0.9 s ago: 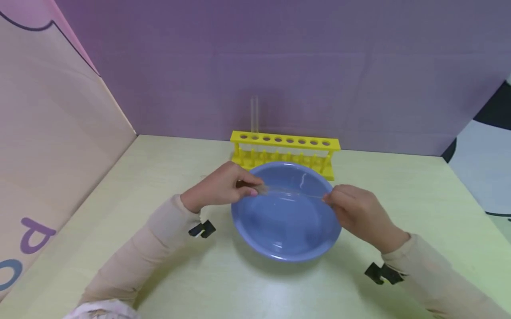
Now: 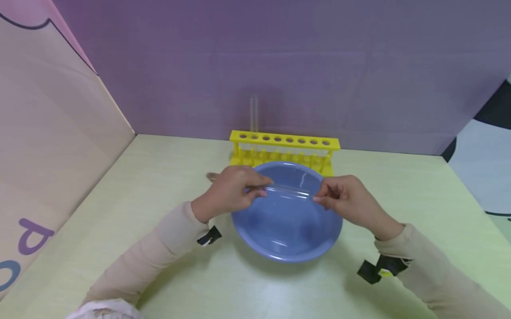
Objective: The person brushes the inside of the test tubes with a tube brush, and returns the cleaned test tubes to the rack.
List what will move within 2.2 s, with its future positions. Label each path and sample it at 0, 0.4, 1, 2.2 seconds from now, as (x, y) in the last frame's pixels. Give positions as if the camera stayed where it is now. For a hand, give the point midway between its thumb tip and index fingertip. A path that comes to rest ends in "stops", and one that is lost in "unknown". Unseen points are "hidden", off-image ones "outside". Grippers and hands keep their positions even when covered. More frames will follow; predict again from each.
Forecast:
right hand: (317, 203) (315, 204) (318, 201) (333, 198)

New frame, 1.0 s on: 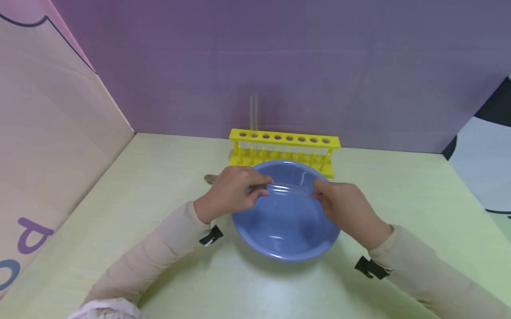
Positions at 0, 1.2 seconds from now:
right hand: (318, 199) (333, 197)

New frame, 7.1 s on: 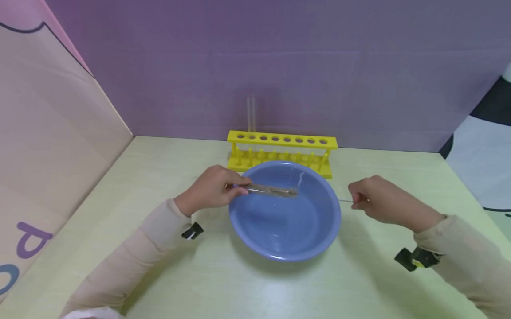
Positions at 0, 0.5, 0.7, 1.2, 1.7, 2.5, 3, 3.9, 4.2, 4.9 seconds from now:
clear glass test tube: (244, 187) (238, 186) (235, 186) (229, 186) (224, 187) (218, 187) (218, 186) (217, 182) (216, 181) (219, 178)
wire-handled tube brush: (297, 194) (299, 191) (300, 192) (303, 192) (307, 193) (311, 194) (313, 197) (320, 199) (327, 194) (326, 195)
left hand: (252, 189) (247, 190) (245, 189) (242, 190) (239, 191) (233, 193) (232, 190) (229, 186) (227, 184) (228, 182)
right hand: (357, 208) (358, 204) (359, 202) (363, 201) (367, 201) (371, 199) (374, 210) (376, 216) (383, 215) (384, 216)

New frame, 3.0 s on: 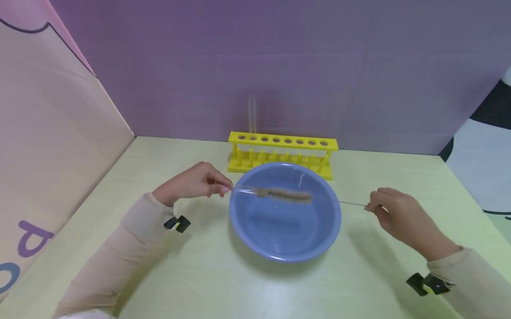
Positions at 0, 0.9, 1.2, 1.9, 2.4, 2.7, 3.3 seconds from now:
wire-handled tube brush: (314, 198) (320, 200) (327, 195) (326, 197) (323, 197) stops
right hand: (374, 211) (375, 217) (383, 216) (384, 217) (378, 216) (377, 214) (378, 209)

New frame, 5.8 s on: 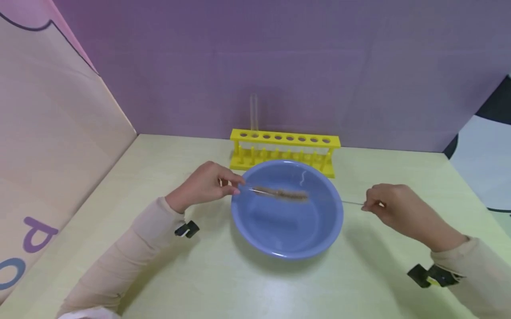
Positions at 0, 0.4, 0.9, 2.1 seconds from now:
wire-handled tube brush: (310, 198) (309, 196) (308, 194) (301, 191)
right hand: (367, 212) (367, 212) (366, 212) (357, 206)

